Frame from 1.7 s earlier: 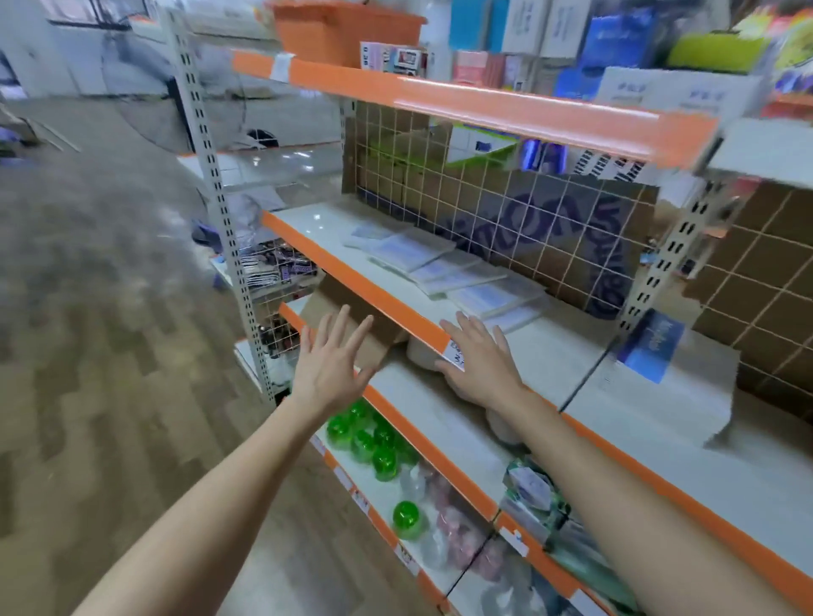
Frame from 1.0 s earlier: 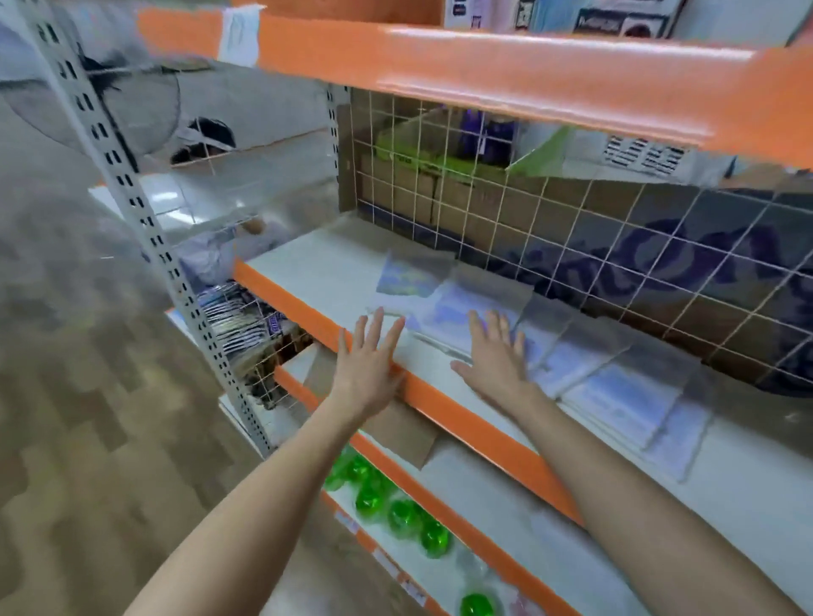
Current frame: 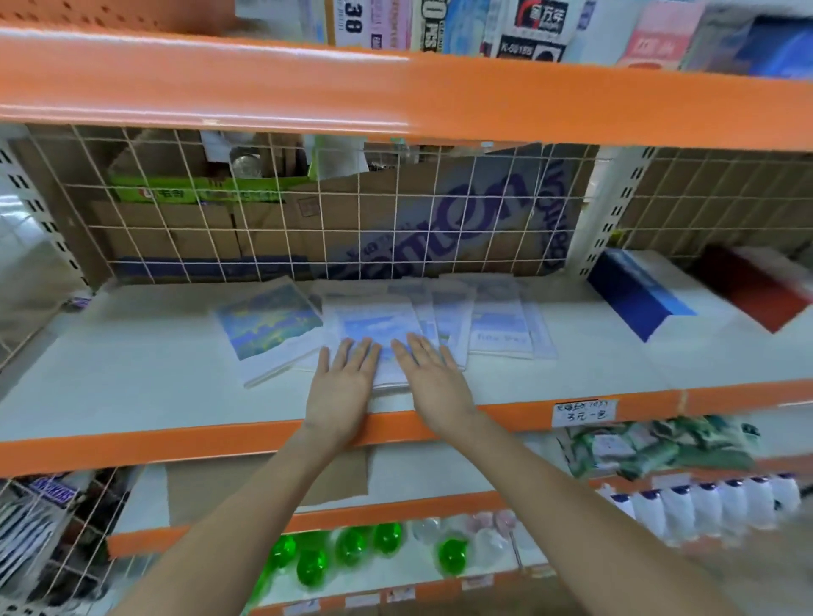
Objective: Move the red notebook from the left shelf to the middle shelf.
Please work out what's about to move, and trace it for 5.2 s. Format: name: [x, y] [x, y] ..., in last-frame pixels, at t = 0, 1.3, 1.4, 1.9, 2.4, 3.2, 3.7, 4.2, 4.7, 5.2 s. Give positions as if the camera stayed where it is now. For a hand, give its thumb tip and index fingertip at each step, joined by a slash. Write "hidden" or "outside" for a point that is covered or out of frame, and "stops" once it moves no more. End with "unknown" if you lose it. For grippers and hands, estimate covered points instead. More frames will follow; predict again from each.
light blue illustrated notebook: [371, 337] outside outside outside outside outside outside outside stops
left hand: [358, 371]/[374, 331] outside outside outside outside outside outside outside outside outside
right hand: [424, 374]/[396, 330] outside outside outside outside outside outside outside outside outside

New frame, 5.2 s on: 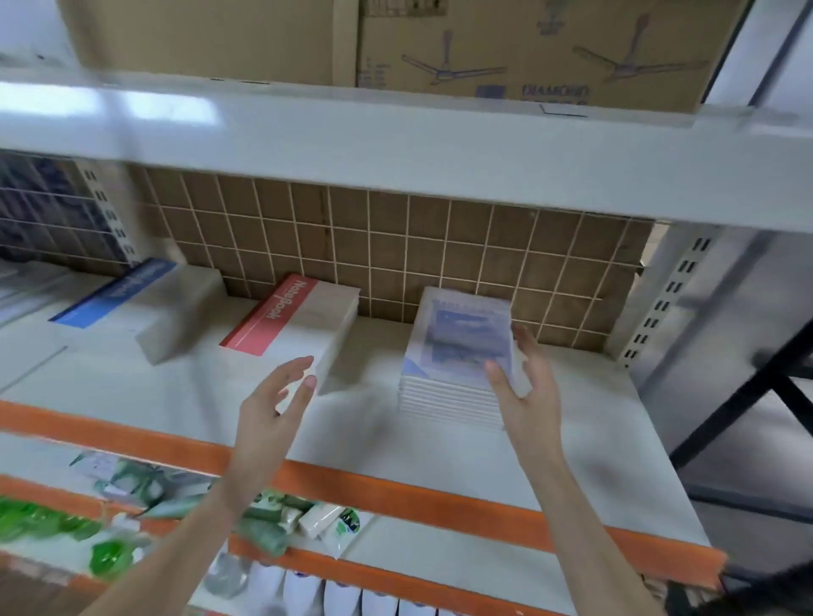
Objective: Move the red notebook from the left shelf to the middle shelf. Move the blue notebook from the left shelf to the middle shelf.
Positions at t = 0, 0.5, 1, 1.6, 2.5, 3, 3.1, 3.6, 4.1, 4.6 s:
left hand: [311, 377]/[314, 359] [41, 422]/[13, 369] outside outside outside outside outside outside outside outside
right hand: [487, 361]/[511, 326] [113, 419]/[112, 357] outside outside outside outside outside outside outside outside

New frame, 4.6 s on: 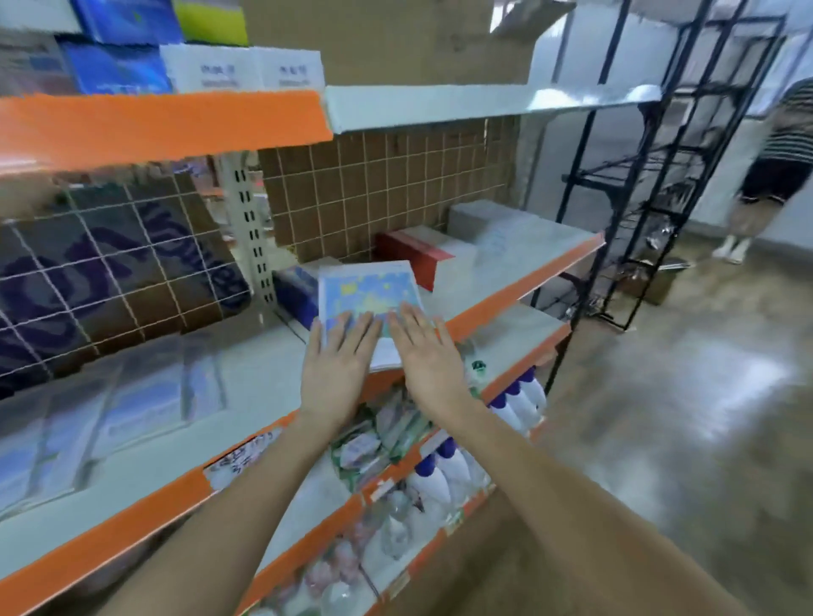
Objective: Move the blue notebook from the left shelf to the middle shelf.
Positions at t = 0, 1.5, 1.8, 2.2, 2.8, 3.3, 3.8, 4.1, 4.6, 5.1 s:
notebook with blue and yellow starry cover: [371, 311] [498, 222] [499, 219] [492, 217] [490, 217] [489, 217] [488, 218] stops
left hand: [355, 356]/[364, 334] [528, 229]/[510, 217] [518, 227]/[497, 222] [506, 230]/[494, 222] [511, 229]/[497, 221] [513, 233]/[497, 222] [509, 234]/[500, 224] [510, 233]/[499, 224] [509, 233]/[504, 222] [511, 236]/[498, 226]
right hand: [410, 345]/[394, 301] [530, 229]/[513, 208] [532, 227]/[519, 205] [531, 220]/[523, 210] [530, 220]/[522, 209] [533, 221]/[524, 207] [536, 221]/[528, 208] stops

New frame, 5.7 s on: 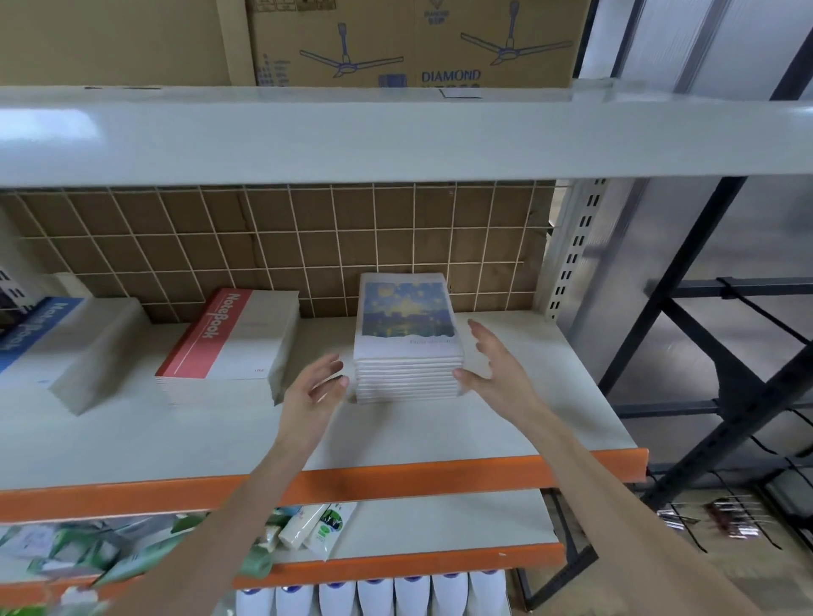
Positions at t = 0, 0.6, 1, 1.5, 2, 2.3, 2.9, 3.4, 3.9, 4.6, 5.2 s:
notebook with purple sunset cover: hidden hidden outside outside outside outside outside outside outside outside [286, 406]
left hand: [346, 381]/[340, 356] [198, 427]/[164, 379] outside outside outside outside outside outside outside outside [206, 429]/[254, 400]
right hand: [454, 372]/[469, 322] [271, 426]/[269, 357] [1, 501]/outside outside outside outside outside outside outside outside [248, 482]/[268, 414]

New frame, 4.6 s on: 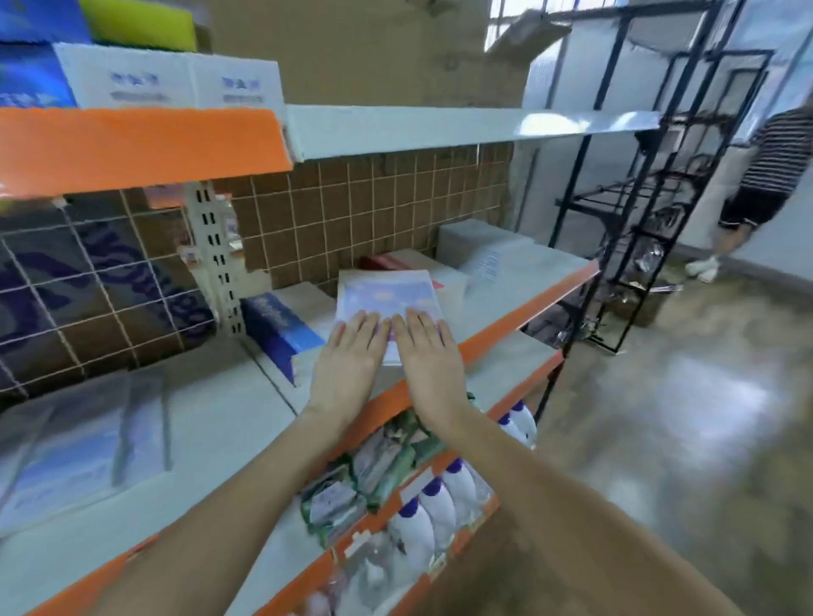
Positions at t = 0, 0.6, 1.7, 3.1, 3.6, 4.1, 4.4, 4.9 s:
notebook with purple sunset cover: [389, 311] [531, 258] [493, 237] stops
left hand: [369, 356]/[378, 326] [525, 268]/[536, 248] [518, 254]/[496, 237] [501, 253]/[482, 238] [503, 258]/[491, 243] [498, 263]/[487, 246] [498, 267]/[485, 248] [504, 264]/[488, 245]
right hand: [409, 349]/[400, 320] [550, 282]/[542, 253] [514, 256]/[498, 238] [531, 242]/[519, 232] [530, 239]/[519, 232] [531, 243]/[520, 232] [530, 247]/[519, 232] [531, 250]/[521, 233]

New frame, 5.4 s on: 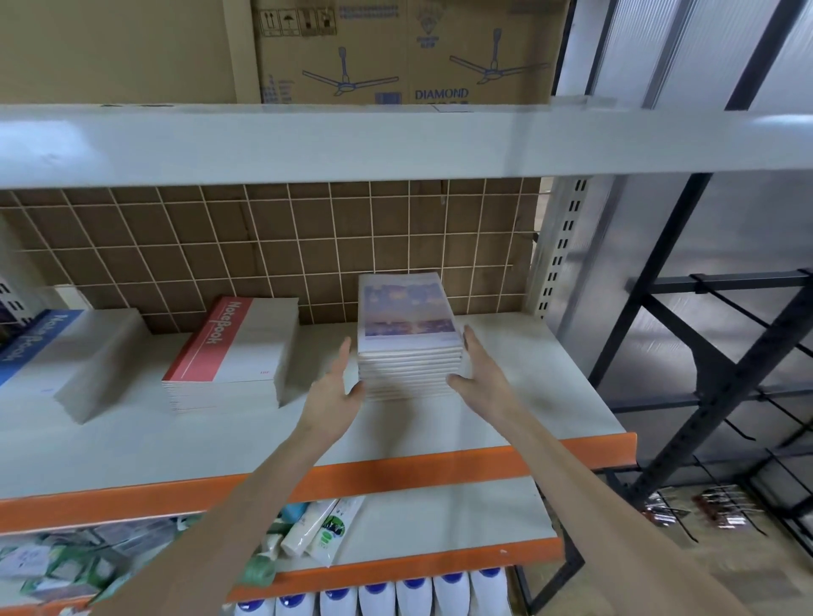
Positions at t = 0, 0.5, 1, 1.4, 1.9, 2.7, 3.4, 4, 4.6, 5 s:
left hand: [365, 379]/[349, 332] [369, 357]/[382, 336] [371, 392]/[360, 347] [369, 381]/[348, 340] [375, 387]/[356, 343] [367, 408]/[358, 359] [153, 457]/[148, 403] outside outside outside
right hand: [452, 375]/[462, 325] [457, 355]/[429, 325] [448, 388]/[455, 335] [447, 394]/[458, 336] [449, 401]/[456, 338] [451, 416]/[443, 352] [246, 426]/[197, 381] outside outside outside

